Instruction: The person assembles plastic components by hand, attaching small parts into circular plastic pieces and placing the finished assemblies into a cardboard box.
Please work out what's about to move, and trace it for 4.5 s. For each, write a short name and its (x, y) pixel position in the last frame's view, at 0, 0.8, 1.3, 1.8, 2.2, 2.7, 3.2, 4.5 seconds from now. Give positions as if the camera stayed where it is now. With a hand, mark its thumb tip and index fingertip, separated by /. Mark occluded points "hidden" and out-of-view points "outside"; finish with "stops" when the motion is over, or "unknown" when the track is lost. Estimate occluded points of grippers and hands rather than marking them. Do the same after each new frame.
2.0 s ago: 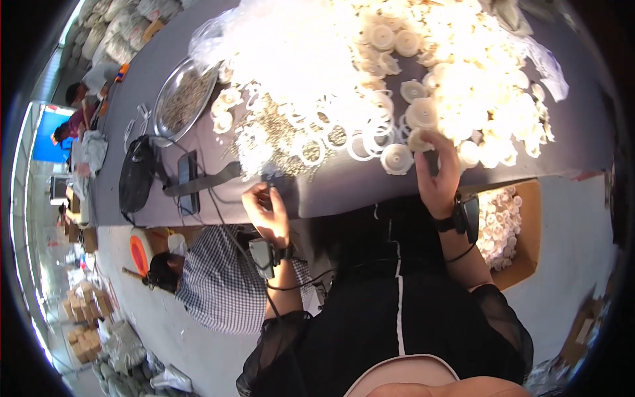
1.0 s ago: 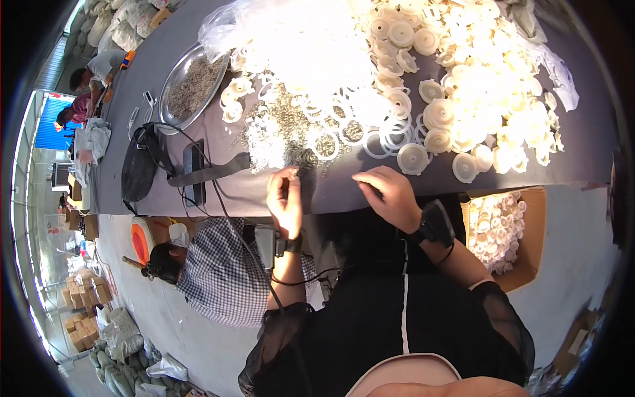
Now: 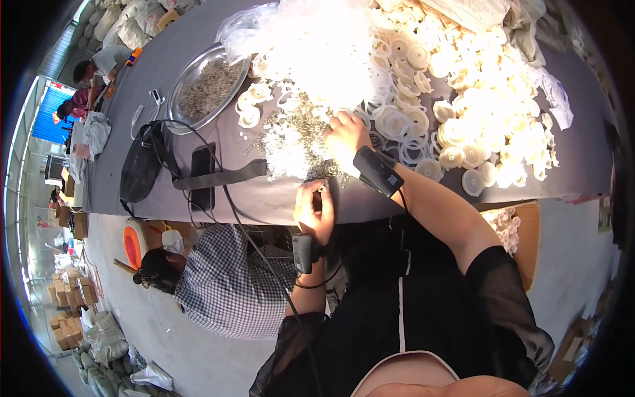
small metal spring: (321, 188) (323, 185) (323, 181) (330, 177) (343, 181) (394, 183) (449, 172) hidden
small white plastic pin: hidden hidden hidden (335, 174) (346, 178) (398, 182) (449, 172) (449, 153)
left hand: (324, 191)/(321, 186) (325, 189)/(321, 180) (326, 186)/(320, 177) (330, 185)/(325, 171) (343, 189)/(339, 174) (390, 191)/(386, 164) (414, 75)/(409, 66) (439, 127)/(439, 117)
right hand: (329, 141)/(333, 142) (333, 139)/(334, 134) (334, 140)/(337, 139) (341, 176)/(336, 169) (355, 183)/(352, 176) (403, 190)/(396, 184) (455, 174)/(450, 169) (453, 165)/(452, 153)

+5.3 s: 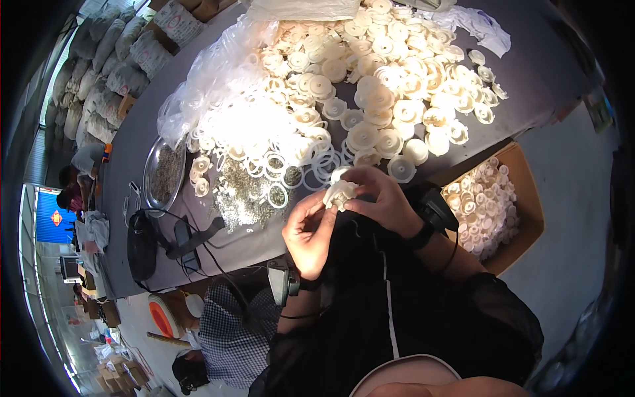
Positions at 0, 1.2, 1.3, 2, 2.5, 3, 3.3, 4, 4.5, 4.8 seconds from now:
round white plastic cap: (339, 195) (345, 199) (344, 201) (333, 220) (334, 221) (337, 217) (328, 224) (330, 243) (330, 234) (336, 221)
tiny metal fastener: hidden hidden hidden hidden hidden hidden (285, 214) (319, 233) hidden hidden
left hand: (333, 208)/(324, 193) (299, 195)/(295, 194) (299, 194)/(295, 193) (300, 207)/(293, 207) (265, 190)/(259, 185) (277, 209)/(270, 209) (285, 221)/(280, 216) (315, 238)/(315, 230) (273, 201)/(266, 192) (245, 206)/(238, 204)
right hand: (348, 201)/(347, 176) (348, 198)/(338, 193) (347, 200)/(337, 194) (337, 223)/(338, 213) (338, 223)/(339, 213) (340, 219)/(341, 210) (333, 226)/(332, 212) (338, 240)/(330, 232) (340, 233)/(334, 226) (343, 223)/(339, 213)

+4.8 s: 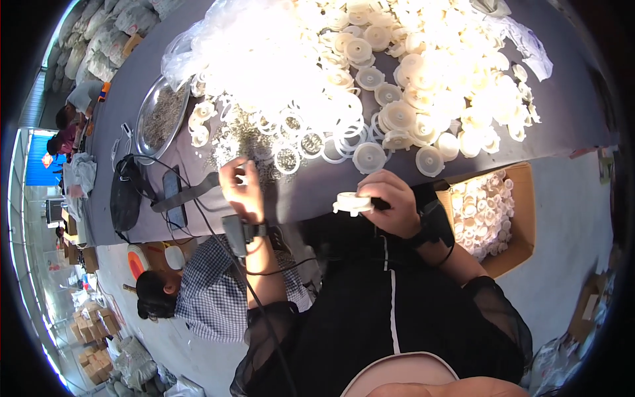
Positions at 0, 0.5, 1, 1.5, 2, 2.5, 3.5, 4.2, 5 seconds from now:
round white plastic cap: (353, 203) (351, 199) (335, 218) (342, 231) (346, 231) (347, 229) hidden hidden hidden
left hand: (247, 165)/(240, 162) (237, 188)/(233, 186) (304, 195)/(303, 191) (330, 216)/(334, 212) (330, 222)/(336, 216) (344, 246)/(340, 217) (296, 183)/(290, 171) (305, 191)/(304, 187) (265, 192)/(269, 201)
right hand: (360, 206)/(360, 196) (356, 205)/(357, 191) (346, 216)/(340, 209) (352, 229)/(346, 221) (352, 229)/(347, 218) (354, 227)/(353, 221) (425, 205)/(423, 197) (443, 234)/(444, 240) (507, 163)/(496, 152)

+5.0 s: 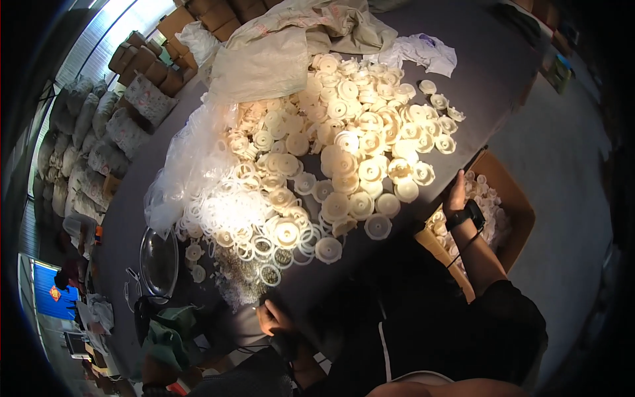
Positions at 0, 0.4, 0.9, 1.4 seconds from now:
left hand: (266, 301)/(273, 307) (269, 309)/(276, 318) (279, 332)/(282, 335) (295, 282)/(301, 283)
right hand: (462, 172)/(449, 169) (470, 179)/(457, 178) (454, 174)/(460, 164) (489, 159)/(490, 178)

